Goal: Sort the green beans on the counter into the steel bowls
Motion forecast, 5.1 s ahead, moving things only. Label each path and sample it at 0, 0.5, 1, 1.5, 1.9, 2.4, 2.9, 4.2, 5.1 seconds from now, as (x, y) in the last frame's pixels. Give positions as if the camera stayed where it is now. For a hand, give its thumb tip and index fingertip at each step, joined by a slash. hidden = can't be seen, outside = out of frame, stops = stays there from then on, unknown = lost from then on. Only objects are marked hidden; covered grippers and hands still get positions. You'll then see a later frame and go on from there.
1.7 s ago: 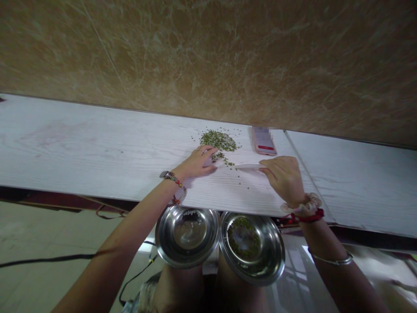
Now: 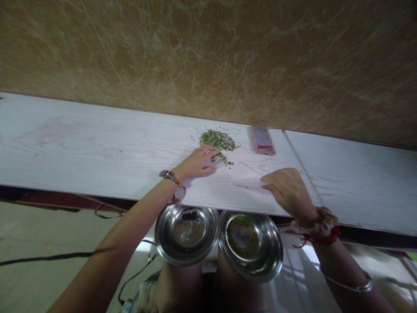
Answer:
translucent plastic scraper: (251, 183) (257, 214) (260, 170) (248, 174) (248, 164) (242, 162) (244, 164) (247, 166) (249, 172)
left hand: (215, 167)/(221, 155) (218, 173)/(226, 162) (217, 165)/(221, 155) (214, 162)/(217, 152) stops
right hand: (261, 183)/(259, 183) (276, 219)/(273, 217) (272, 170)/(270, 169) (259, 176)/(258, 175) (257, 163)/(255, 162) (250, 162)/(249, 162) (254, 165)/(250, 166) (256, 165)/(254, 165) (259, 166)/(257, 167)

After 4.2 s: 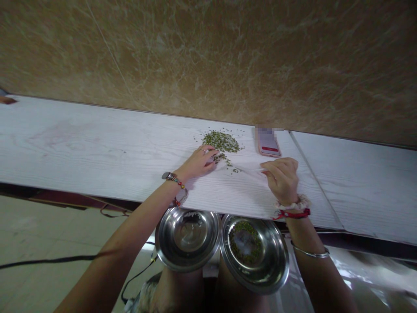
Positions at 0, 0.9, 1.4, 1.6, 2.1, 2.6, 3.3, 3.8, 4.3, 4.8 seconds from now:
translucent plastic scraper: (251, 169) (253, 175) (251, 173) (253, 173) (252, 173) (251, 174) (253, 174) (252, 173) (250, 175) (249, 184)
right hand: (260, 167)/(258, 168) (263, 169)/(261, 170) (261, 170)/(260, 171) (262, 170)/(260, 170) (263, 170)/(259, 169) (261, 170)/(259, 171) (263, 170)/(261, 169) (262, 170)/(260, 169) (260, 172)/(258, 172) (262, 183)/(258, 185)

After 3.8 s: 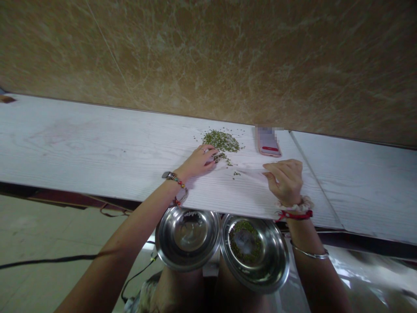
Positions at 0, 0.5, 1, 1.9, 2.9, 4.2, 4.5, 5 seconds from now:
translucent plastic scraper: (253, 172) (251, 175) (249, 183) (268, 201) (248, 168) (251, 170) (254, 169) (249, 173)
left hand: (214, 163)/(219, 153) (214, 163)/(218, 153) (216, 163)/(220, 154) (218, 169)/(226, 161) (215, 163)/(221, 156) stops
right hand: (262, 169)/(260, 168) (261, 171)/(258, 172) (263, 182)/(258, 185) (286, 201)/(284, 201) (259, 166)/(255, 164) (261, 169)/(260, 169) (266, 168)/(262, 167) (262, 171)/(258, 171)

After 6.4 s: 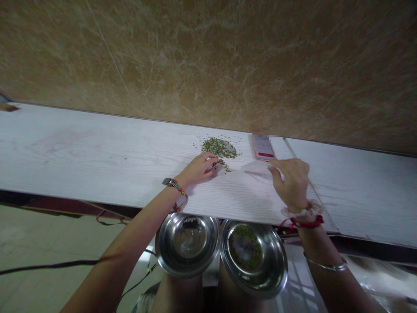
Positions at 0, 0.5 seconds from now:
translucent plastic scraper: (257, 168) (246, 170)
right hand: (269, 166)/(267, 164) (257, 168)/(256, 168)

